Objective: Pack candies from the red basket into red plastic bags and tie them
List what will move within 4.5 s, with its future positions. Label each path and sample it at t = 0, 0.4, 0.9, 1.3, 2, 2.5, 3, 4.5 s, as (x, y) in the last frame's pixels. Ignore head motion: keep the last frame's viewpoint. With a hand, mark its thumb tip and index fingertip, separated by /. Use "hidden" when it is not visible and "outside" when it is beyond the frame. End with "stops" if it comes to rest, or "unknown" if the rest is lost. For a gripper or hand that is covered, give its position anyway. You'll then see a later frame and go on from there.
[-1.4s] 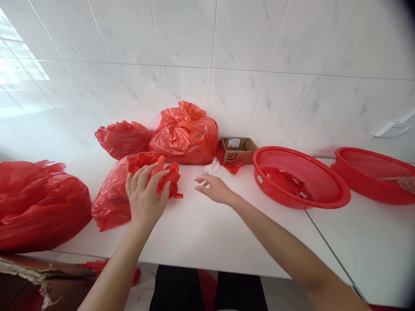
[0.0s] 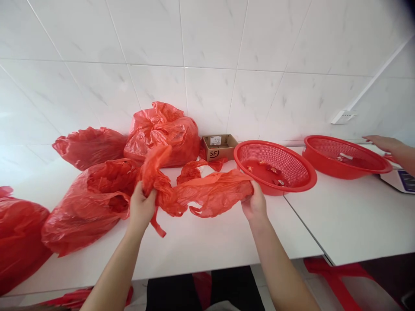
red plastic bag: (217, 192) (224, 213) (229, 216) (220, 218) (206, 216) (211, 218) (224, 227) (223, 231)
red plastic bag: (158, 180) (172, 194) (169, 198) stops
crumpled red plastic bag: (191, 170) (190, 168) (171, 174) stops
left hand: (156, 187)/(151, 178) (196, 189)/(195, 180) (210, 221)/(208, 204) (182, 205)/(182, 214) (170, 212)/(165, 213) (184, 208)/(188, 202) (184, 225)/(194, 212) (200, 230)/(189, 207)
right hand: (249, 178)/(244, 175) (255, 195)/(247, 191) (258, 197)/(253, 197) (257, 196)/(260, 193) (226, 214)/(229, 217) (250, 243)/(222, 229) (264, 191)/(260, 180) (242, 227)/(234, 224)

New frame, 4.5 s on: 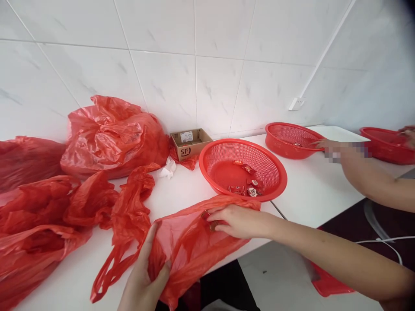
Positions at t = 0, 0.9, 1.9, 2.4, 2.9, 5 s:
red plastic bag: (195, 242) (198, 239) (191, 242) (192, 242) (193, 243) (197, 307)
handful of wrapped candies: (252, 187) (250, 172) (195, 227) (195, 227) (195, 227) hidden
handful of wrapped candies: (244, 166) (244, 166) (248, 174) (240, 177) (226, 184) hidden
left hand: (168, 249)/(155, 222) (167, 251)/(154, 222) (165, 269)/(169, 250) unknown
right hand: (215, 231)/(206, 231) (242, 164)/(233, 163) (251, 189)/(246, 180) unknown

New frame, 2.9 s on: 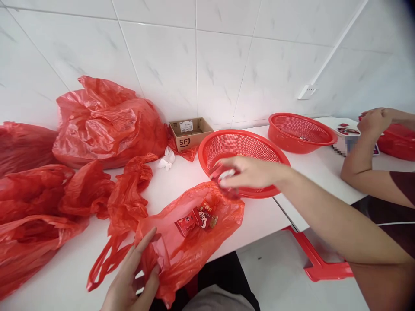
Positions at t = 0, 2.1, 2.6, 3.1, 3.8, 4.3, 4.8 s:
red plastic bag: (189, 238) hidden hidden hidden (160, 268) (173, 259) (176, 243)
right hand: (226, 174)/(220, 173) (190, 231)/(168, 220) (224, 212)/(218, 202) (223, 191)/(214, 182) (171, 213)/(162, 208) (171, 222)/(173, 226) (204, 198)/(204, 206)

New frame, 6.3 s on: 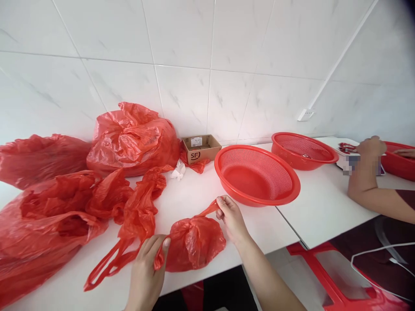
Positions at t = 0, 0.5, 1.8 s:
left hand: (168, 241)/(171, 240) (164, 232)/(172, 253) (190, 232)/(188, 231)
right hand: (218, 197)/(219, 206) (207, 191)/(211, 197) (200, 222)/(191, 206)

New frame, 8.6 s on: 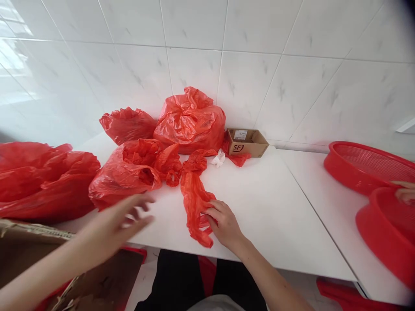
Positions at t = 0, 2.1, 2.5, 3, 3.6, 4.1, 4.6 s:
red plastic basket: (370, 169) (370, 169) (370, 169) (370, 169) (370, 169) (337, 178) (307, 189)
red plastic bag: (196, 207) (220, 210) (233, 207) (227, 204) (244, 209) (253, 242) (245, 241)
right hand: (209, 215)/(201, 214) (263, 232)/(238, 218) (263, 232)/(238, 201) (265, 231)/(244, 210) (295, 169)/(294, 158) (292, 176)/(290, 165) (303, 221)/(298, 199)

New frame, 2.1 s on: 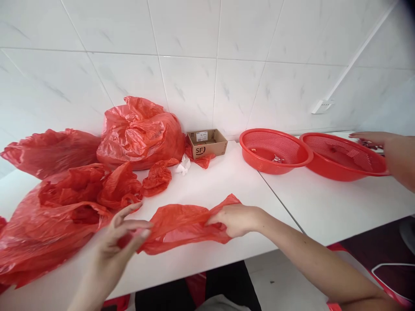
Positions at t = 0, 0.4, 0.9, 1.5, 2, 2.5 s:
red plastic basket: (276, 151) (276, 151) (276, 151) (276, 151) (273, 166) (262, 176)
red plastic bag: (187, 225) (199, 217) (195, 214) (208, 216) (218, 250) (214, 249)
right hand: (230, 232)/(206, 226) (231, 232)/(205, 207) (232, 230)/(212, 215) (246, 164)/(245, 153) (246, 170)/(244, 160) (264, 206)/(258, 187)

